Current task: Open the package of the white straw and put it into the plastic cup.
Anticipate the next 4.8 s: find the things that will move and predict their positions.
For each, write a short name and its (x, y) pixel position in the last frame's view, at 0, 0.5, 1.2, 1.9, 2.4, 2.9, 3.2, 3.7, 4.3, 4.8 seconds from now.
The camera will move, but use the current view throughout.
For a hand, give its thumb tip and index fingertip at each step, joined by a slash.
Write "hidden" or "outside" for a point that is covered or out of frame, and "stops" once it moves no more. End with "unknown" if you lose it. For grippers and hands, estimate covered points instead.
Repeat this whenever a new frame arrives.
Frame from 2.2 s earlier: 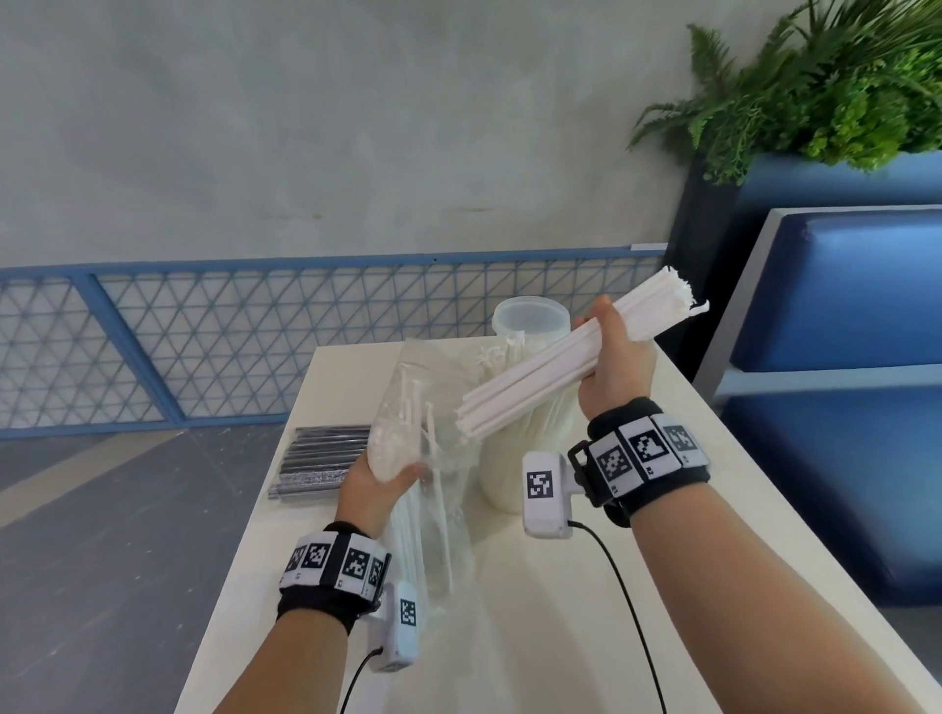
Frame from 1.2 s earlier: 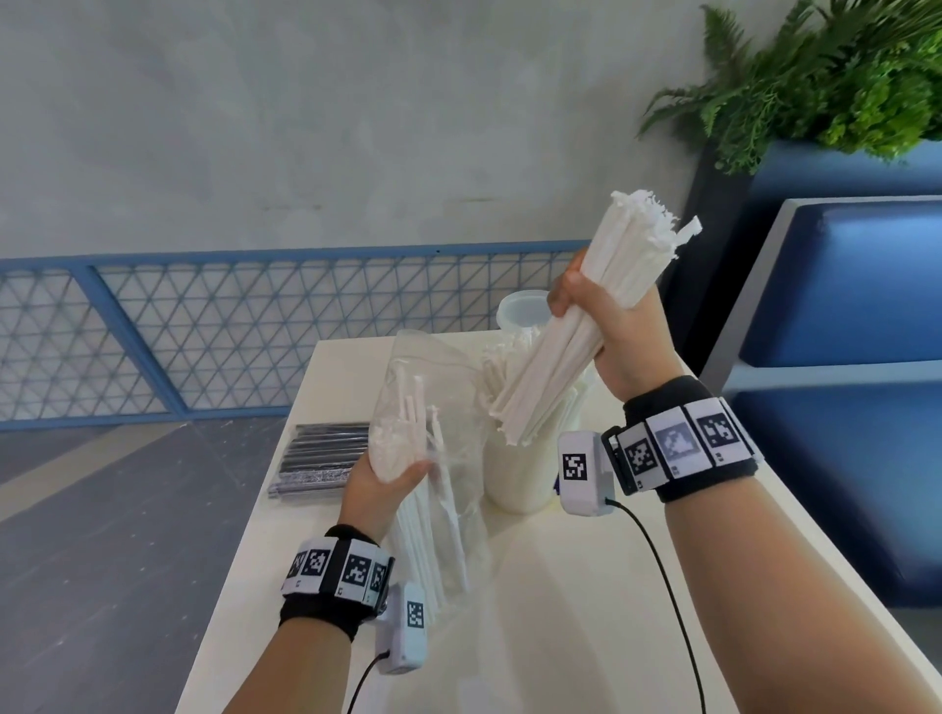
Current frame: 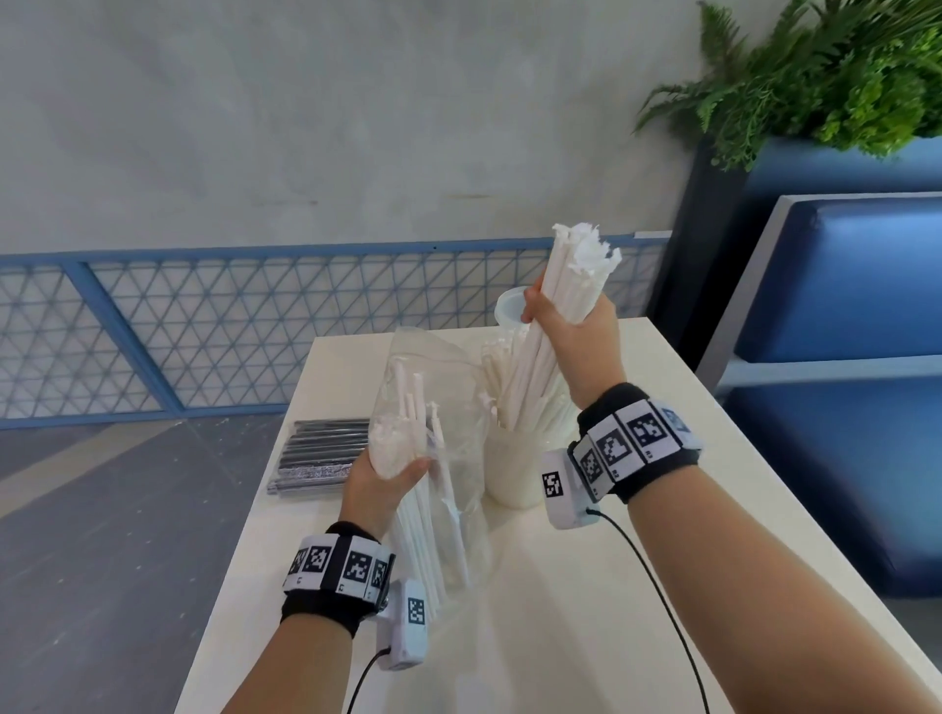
bunch of white wrapped straws: (551, 336) (526, 381) (530, 383) (540, 373) (513, 389) stops
second bunch of white wrapped straws: (417, 486) (417, 487) (416, 490) (420, 488) (422, 487) (432, 491) (433, 495) (461, 468) (489, 410) (592, 294)
clear plastic bag: (433, 468) (433, 470) (429, 476) (433, 474) (434, 473) (432, 487) (433, 495) (444, 478) (448, 470) (433, 490)
left hand: (428, 458)/(410, 439) (430, 462)/(409, 438) (423, 465)/(407, 445) (429, 463)/(414, 445) (428, 464)/(410, 444) (451, 480)/(429, 440) (468, 534)/(439, 449) (445, 457)/(467, 472) (430, 438)/(451, 463) (389, 461)/(412, 495)
right hand: (529, 293)/(530, 308) (526, 332)/(524, 324) (511, 397)/(546, 355) (539, 351)/(537, 347) (539, 348)/(529, 321) (439, 455)/(443, 437) (411, 501)/(420, 456) (439, 434)/(443, 424) (443, 419)/(459, 412) (550, 284)/(552, 300)

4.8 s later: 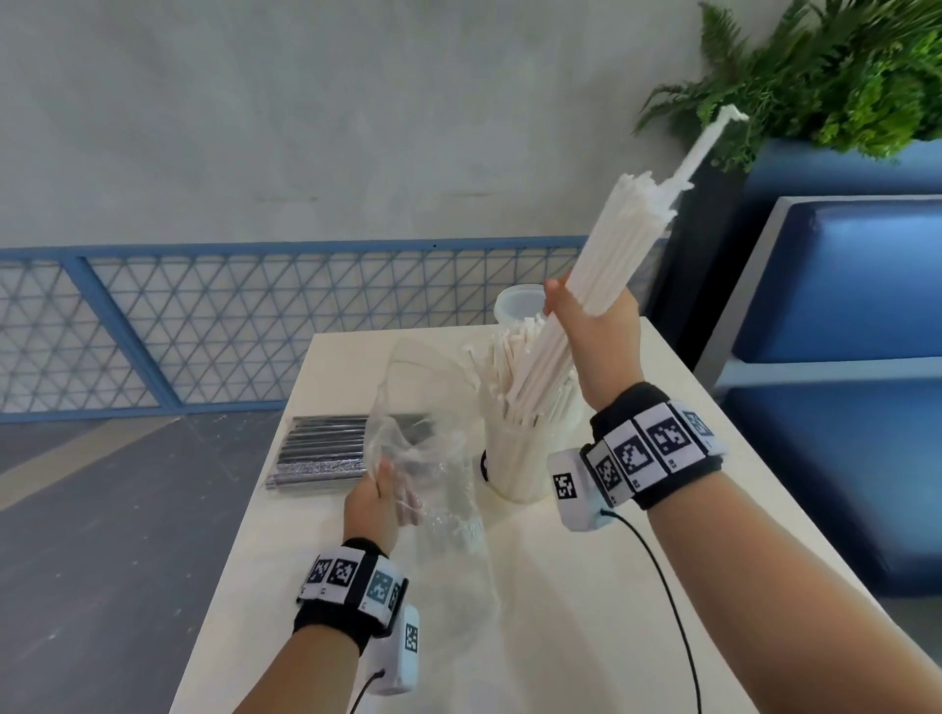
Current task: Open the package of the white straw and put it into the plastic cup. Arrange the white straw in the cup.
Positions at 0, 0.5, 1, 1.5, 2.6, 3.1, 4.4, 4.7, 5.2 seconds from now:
second bunch of white wrapped straws: (592, 291) (530, 366) (535, 360) hidden hidden hidden hidden hidden hidden
clear plastic bag: (431, 486) (419, 443) (415, 465) (392, 467) (389, 563) (390, 569) (407, 599) (451, 581) (451, 581)
left hand: (388, 456)/(410, 491) (378, 437)/(402, 474) (366, 452)/(392, 478) (341, 468)/(383, 476) (312, 545)/(314, 548) (291, 515)/(284, 529) (376, 669)/(352, 564) (397, 593)/(366, 502) (522, 434)/(482, 371)
right hand: (550, 280)/(552, 297) (500, 361)/(517, 353) (519, 335)/(533, 317) (527, 469)/(549, 436) (436, 574)/(446, 498) (438, 641)/(432, 569) (466, 658)/(465, 556) (461, 597)/(470, 520) (534, 412)/(565, 360)

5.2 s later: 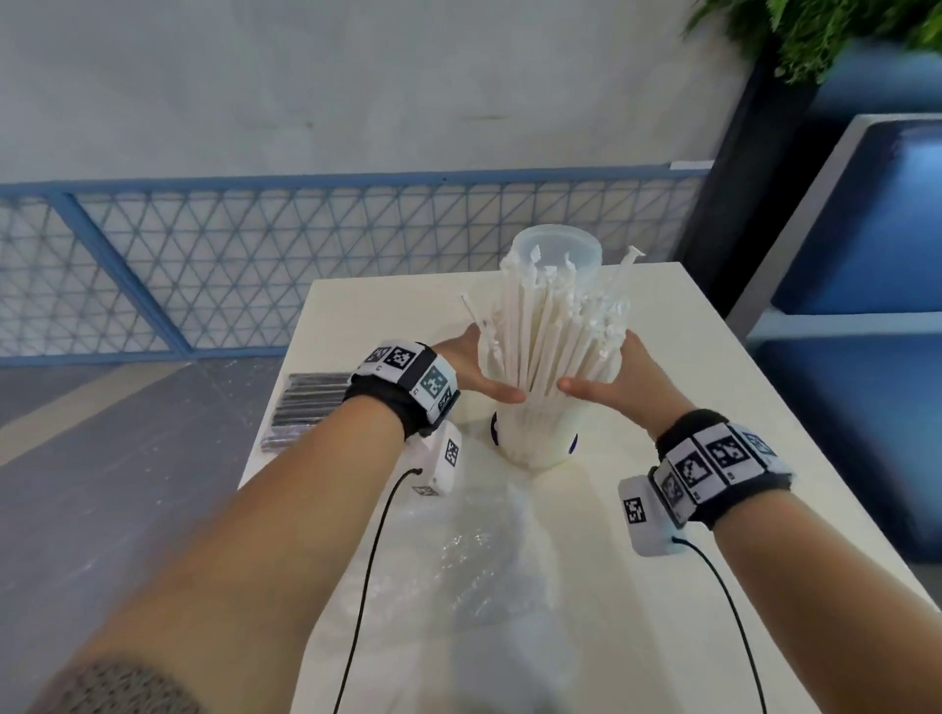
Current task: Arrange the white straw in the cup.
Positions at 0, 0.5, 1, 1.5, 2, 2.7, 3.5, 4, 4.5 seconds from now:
bunch of white wrapped straws: (549, 346) (558, 321) (572, 322) (590, 326) (584, 342) (569, 323) (569, 340) stops
plastic cup for white straws: (537, 423) (545, 414) (561, 424) (580, 424) (575, 417) (557, 414) stops
left hand: (538, 405)/(494, 328) (565, 367)/(542, 295) (592, 342)/(560, 293) (611, 344)/(579, 294) (581, 283)/(591, 248) (577, 336)/(539, 285) unknown
right hand: (553, 380)/(592, 317) (543, 344)/(586, 292) (575, 323)/(602, 282) (589, 346)/(609, 298) (592, 331)/(574, 303) (574, 309)/(588, 275) unknown

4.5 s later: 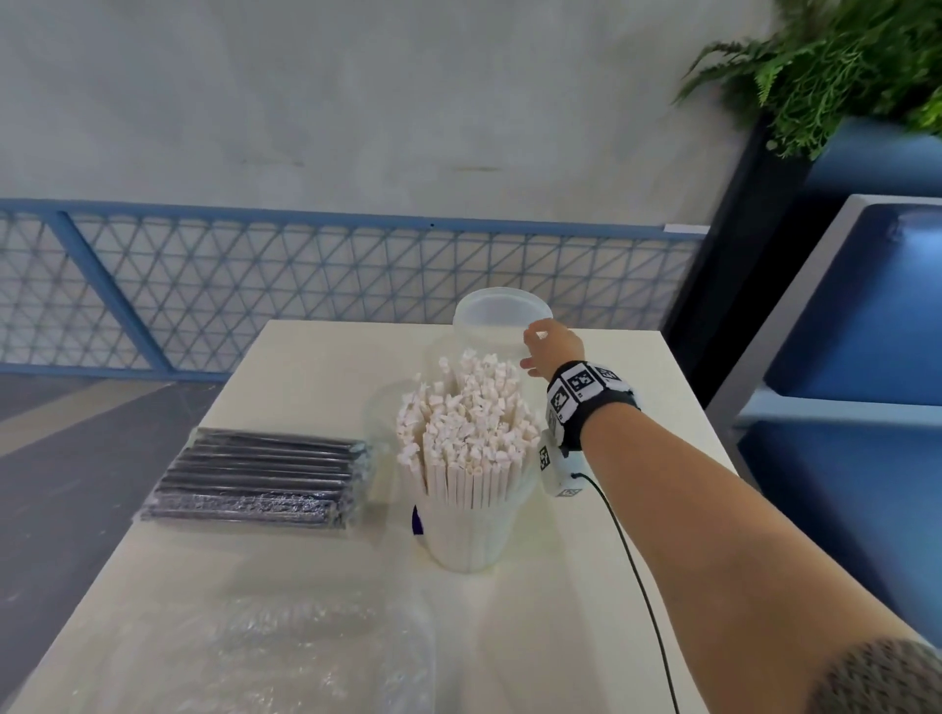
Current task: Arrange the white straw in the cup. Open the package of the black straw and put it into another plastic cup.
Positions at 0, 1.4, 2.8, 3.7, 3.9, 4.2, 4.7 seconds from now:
package of black straws: (261, 478) (261, 478) (239, 545) (507, 661) (514, 681) outside (486, 708)

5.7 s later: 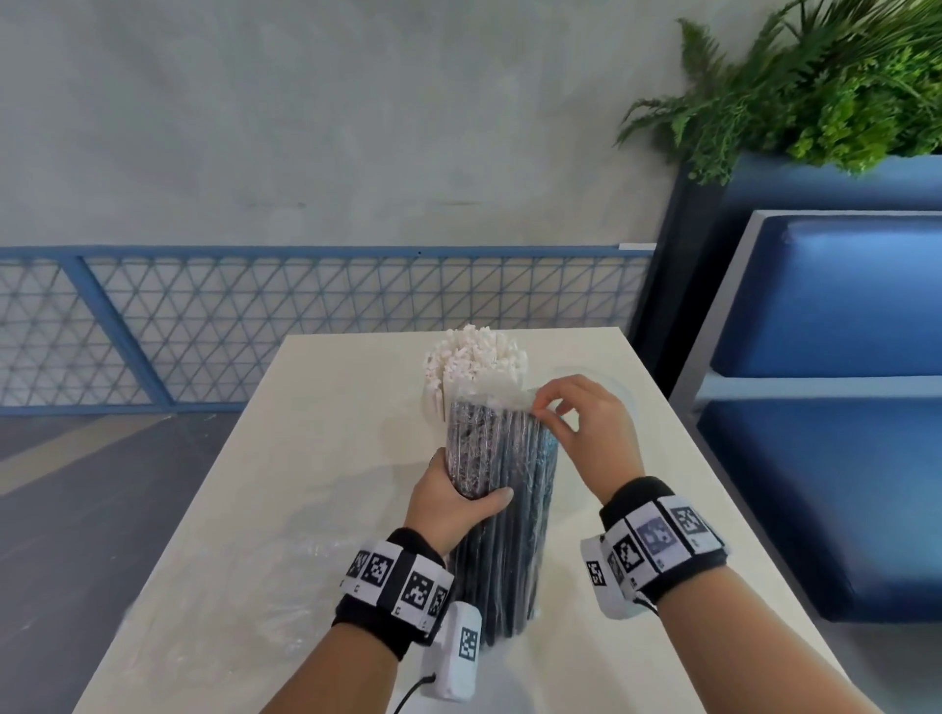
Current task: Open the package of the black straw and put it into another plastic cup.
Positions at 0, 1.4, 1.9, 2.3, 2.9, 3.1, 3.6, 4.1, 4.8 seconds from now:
package of black straws: (497, 511) (467, 508) (459, 506) (466, 509) (457, 515) (457, 513) (450, 502) stops
bunch of black wrapped straws: hidden hidden hidden (497, 410) (499, 418) (508, 430) (488, 416) (493, 414) (506, 385)
left hand: (511, 493)/(477, 453) (475, 517)/(452, 443) (475, 513)/(453, 438) (477, 499)/(454, 437) (469, 511)/(453, 449) (471, 519)/(458, 445) (467, 504)/(445, 441) (475, 506)/(457, 429) (476, 498)/(456, 432)
right hand: (534, 413)/(537, 410) (491, 423)/(476, 362) (481, 431)/(476, 424) (506, 374)/(498, 373) (510, 434)/(515, 428) (534, 445)/(540, 458) (496, 419)/(510, 394) (475, 413)/(498, 402) (470, 388)/(524, 347)

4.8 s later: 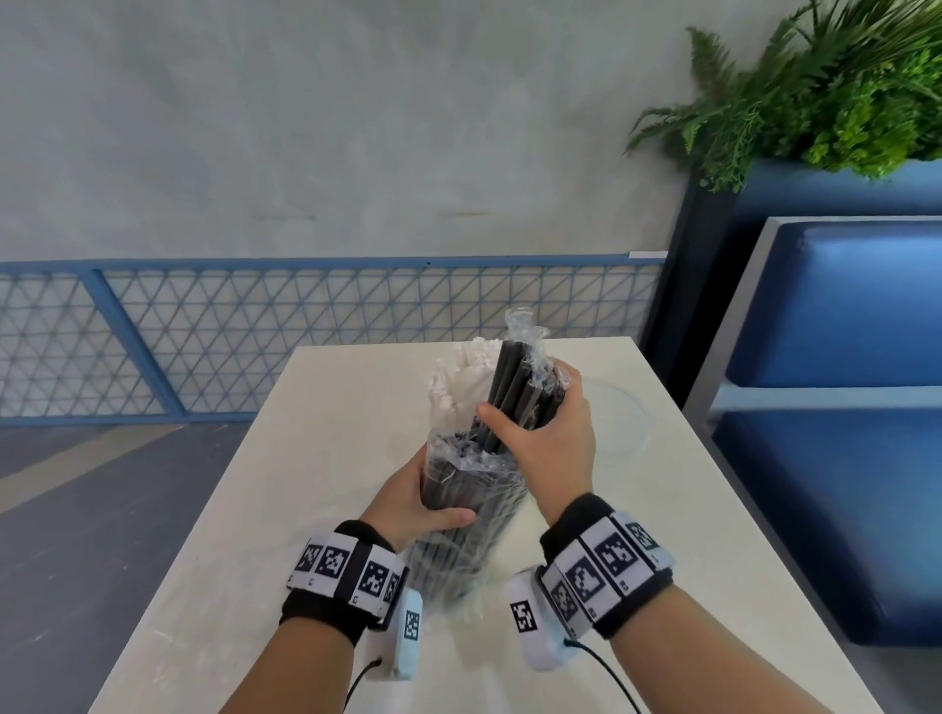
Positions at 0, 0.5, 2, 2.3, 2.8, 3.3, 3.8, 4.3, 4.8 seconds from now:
bunch of black wrapped straws: (515, 400) (520, 388) (512, 378) (512, 379) (524, 360) (565, 311) (614, 287) (724, 278) (820, 251)
left hand: (485, 517)/(464, 448) (482, 493)/(466, 423) (480, 416)/(470, 379) (478, 399)/(472, 392) (464, 423)/(459, 412) (497, 478)/(442, 393) (480, 488)/(441, 424) (487, 480)/(449, 427) (489, 476)/(452, 426)
right hand: (478, 404)/(534, 361) (503, 364)/(531, 330) (483, 383)/(499, 363) (486, 378)/(502, 355) (476, 381)/(512, 342) (507, 346)/(527, 337) (555, 309)/(572, 301) (657, 275)/(678, 271) (730, 264)/(771, 253)

